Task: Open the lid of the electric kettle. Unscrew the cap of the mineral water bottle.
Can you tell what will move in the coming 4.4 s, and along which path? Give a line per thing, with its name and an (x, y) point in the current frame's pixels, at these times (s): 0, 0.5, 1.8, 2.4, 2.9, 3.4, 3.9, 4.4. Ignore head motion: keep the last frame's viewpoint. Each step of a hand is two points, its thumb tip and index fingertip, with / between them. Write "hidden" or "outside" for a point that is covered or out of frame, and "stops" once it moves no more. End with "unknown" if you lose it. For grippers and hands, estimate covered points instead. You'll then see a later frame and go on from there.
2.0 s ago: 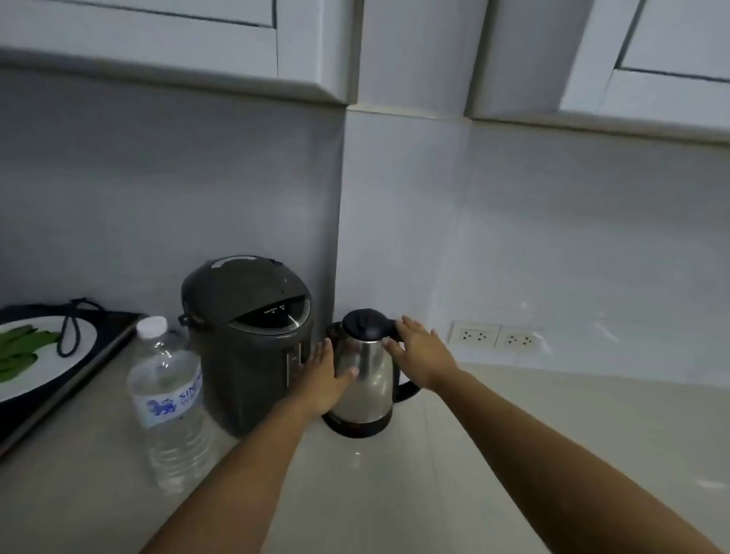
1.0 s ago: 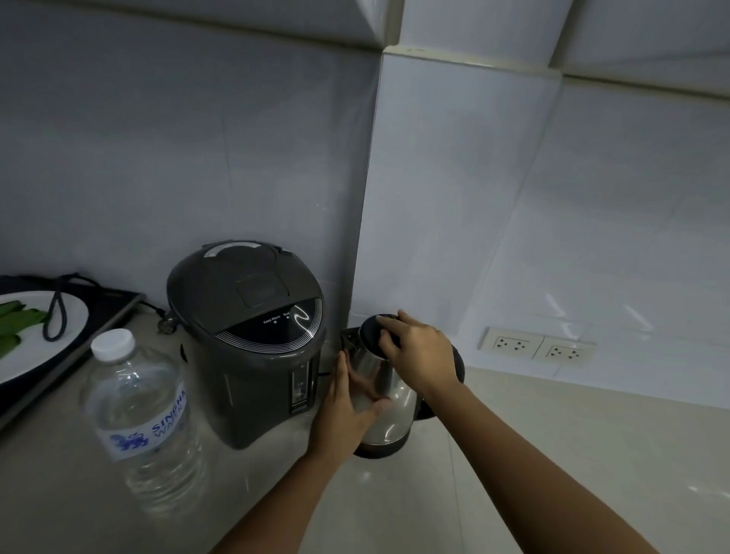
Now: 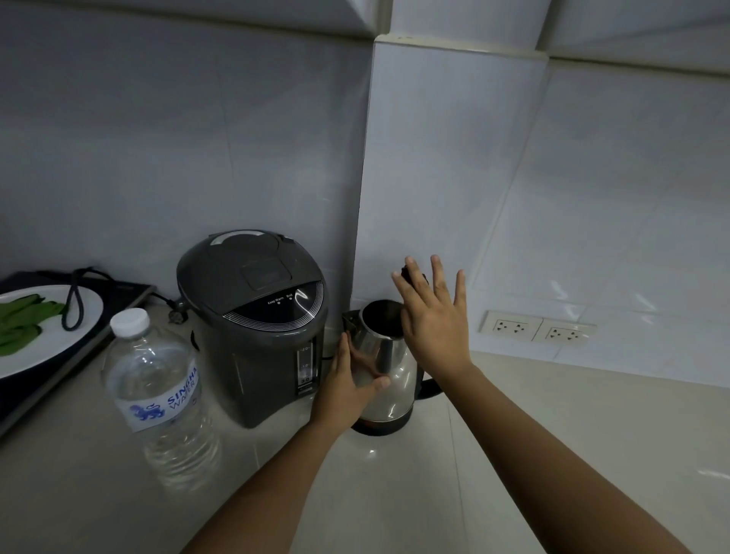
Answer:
stainless steel electric kettle: (384, 369) (386, 369) (392, 371) (384, 489) (379, 509) (368, 519) stops
left hand: (394, 378)/(344, 329) (394, 379)/(343, 331) (401, 392)/(359, 334) (395, 531)/(334, 440) outside/(318, 459) (288, 537)/(233, 471) (143, 470)/(91, 427) (181, 434)/(142, 372)
right hand: (405, 303)/(399, 273) (454, 316)/(478, 288) (448, 371)/(484, 326) (435, 498)/(492, 437) (438, 515)/(491, 460) outside/(438, 482) (244, 434)/(285, 367) (124, 327)/(165, 282)

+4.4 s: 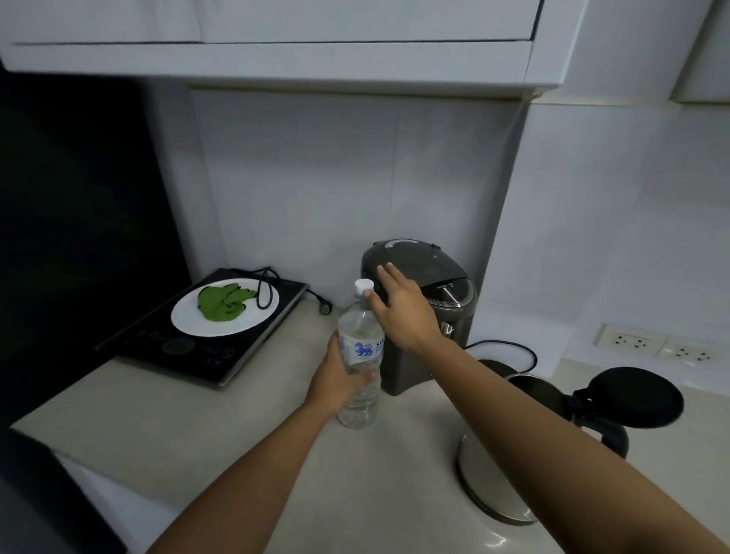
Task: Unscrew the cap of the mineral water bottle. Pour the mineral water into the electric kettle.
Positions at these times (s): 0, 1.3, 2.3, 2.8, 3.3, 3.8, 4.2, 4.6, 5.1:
clear plastic water bottle: (360, 356) (401, 406) (400, 405) (400, 404) (401, 413) (397, 398) (400, 402) (398, 390) (443, 394)
white bottle cap: (364, 286) (411, 330) (410, 330) (414, 329) (452, 436) (435, 512) (436, 514) stops
left hand: (381, 371)/(349, 328) (421, 438)/(391, 392) (409, 436)/(396, 393) (410, 440)/(392, 399) (408, 455)/(389, 418) (405, 440)/(386, 403) (417, 389)/(374, 333) (414, 377)/(400, 332) (458, 359)/(442, 308)
right hand: (367, 288)/(381, 265) (394, 330)/(414, 329) (418, 331)/(394, 317) (423, 335)/(398, 328) (454, 446)/(450, 427) (439, 524)/(431, 524) (385, 454)/(420, 410) (368, 414)/(410, 386) (408, 421)/(457, 392)

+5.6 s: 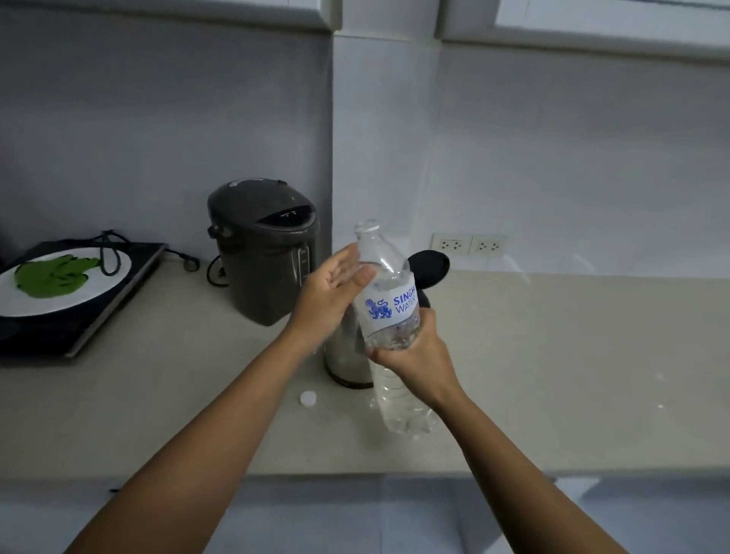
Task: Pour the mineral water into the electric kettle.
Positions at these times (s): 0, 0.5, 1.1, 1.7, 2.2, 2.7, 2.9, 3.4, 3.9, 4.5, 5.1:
clear plastic water bottle: (390, 326) (444, 357) (460, 355) (459, 349) (462, 346) (460, 346) (460, 346) (460, 344) stops
left hand: (375, 271)/(358, 246) (363, 311)/(326, 287) (373, 317)/(324, 297) (371, 319)/(331, 301) (370, 322)/(332, 302) stops
right hand: (366, 350)/(402, 313) (425, 375)/(442, 327) (447, 371)/(451, 314) (451, 366)/(452, 309) (454, 363)/(453, 306) (452, 364)/(452, 308) (452, 364)/(452, 308) (454, 359)/(452, 304) stops

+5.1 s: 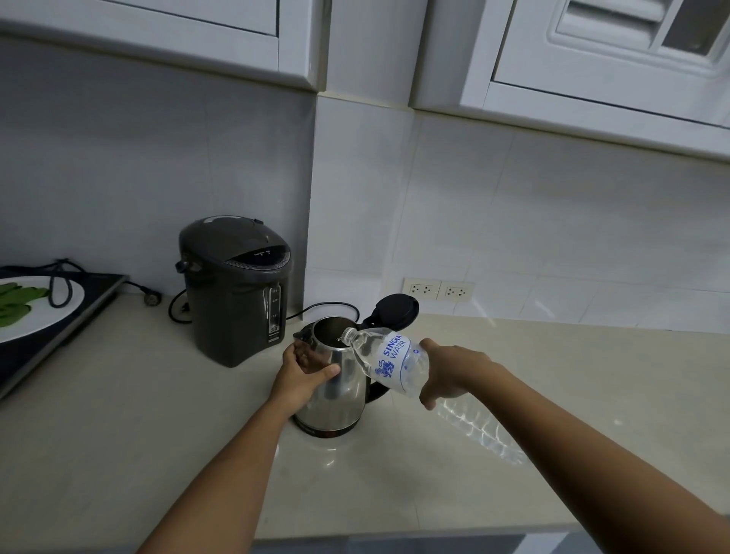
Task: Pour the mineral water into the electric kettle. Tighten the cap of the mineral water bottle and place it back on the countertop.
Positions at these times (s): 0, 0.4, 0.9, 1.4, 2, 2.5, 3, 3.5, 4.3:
clear plastic water bottle: (429, 386) (429, 384) (424, 408) (394, 415) (252, 369) (223, 341) stops
white bottle cap: (276, 451) (276, 451) (276, 451) (274, 454) (193, 337) (172, 285) (213, 265) stops
left hand: (337, 369)/(302, 345) (336, 371)/(304, 346) (337, 369)/(310, 345) (271, 455)/(280, 439) (197, 346)/(197, 328) (175, 294)/(177, 278) (219, 273)/(226, 260) (215, 273)/(236, 266) (226, 277)/(229, 262)
right hand: (424, 405)/(422, 348) (424, 405)/(423, 348) (408, 426)/(419, 365) (378, 438)/(398, 384) (223, 396)/(264, 345) (186, 374)/(235, 324) (193, 339)/(242, 300) stops

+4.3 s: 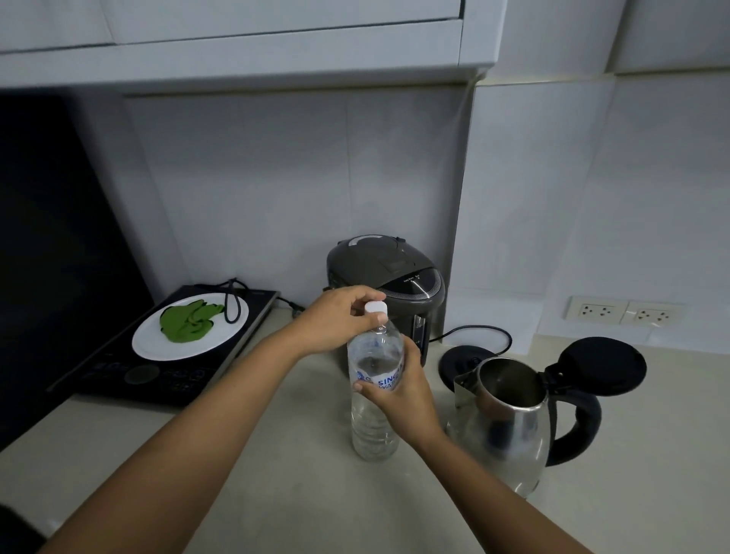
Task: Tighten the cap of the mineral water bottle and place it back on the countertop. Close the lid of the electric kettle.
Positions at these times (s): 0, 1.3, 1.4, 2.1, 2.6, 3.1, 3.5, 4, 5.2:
left hand: (386, 316)/(386, 296) (380, 312)/(377, 297) (380, 320)/(375, 294) (515, 433)/(442, 376) (519, 434)/(462, 384) (525, 436)/(479, 398) (521, 437)/(481, 398) (519, 439)/(477, 387) (518, 442)/(470, 381)
right hand: (351, 385)/(391, 335) (353, 388)/(399, 334) (367, 386)/(409, 337) (583, 421)/(587, 386) (597, 390)/(606, 351) (584, 370)/(569, 335) (550, 350)/(537, 341) (521, 366)/(509, 350) (545, 404)/(568, 365)

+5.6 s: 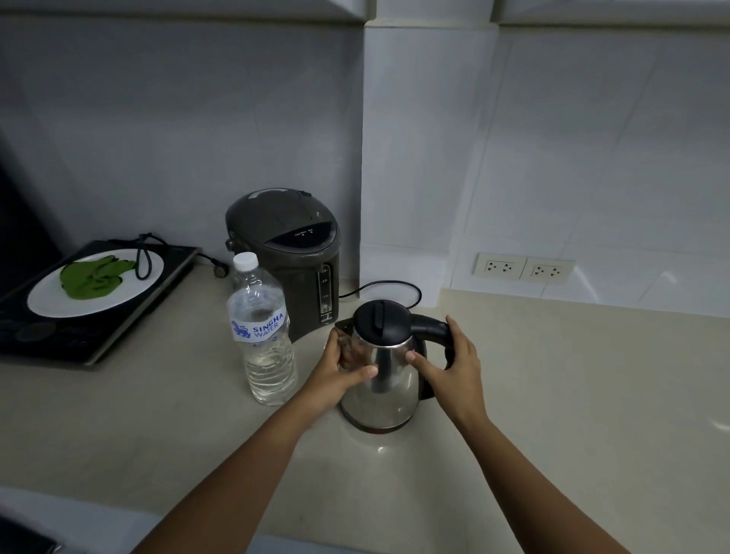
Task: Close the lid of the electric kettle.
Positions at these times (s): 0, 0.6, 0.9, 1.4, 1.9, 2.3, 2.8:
stainless steel electric kettle: (382, 369) (393, 290) (391, 286) (386, 287) stops
left hand: (378, 373)/(361, 336) (394, 287)/(362, 268) (393, 280)/(355, 260) (386, 283)/(360, 263) (384, 284)/(363, 265) (384, 284)/(365, 267) (376, 287)/(356, 273)
right hand: (409, 354)/(448, 315) (417, 268)/(444, 240) (415, 262)/(437, 237) (410, 266)/(434, 245) (442, 250)/(432, 258) (436, 249)/(433, 261) (424, 272)/(445, 257)

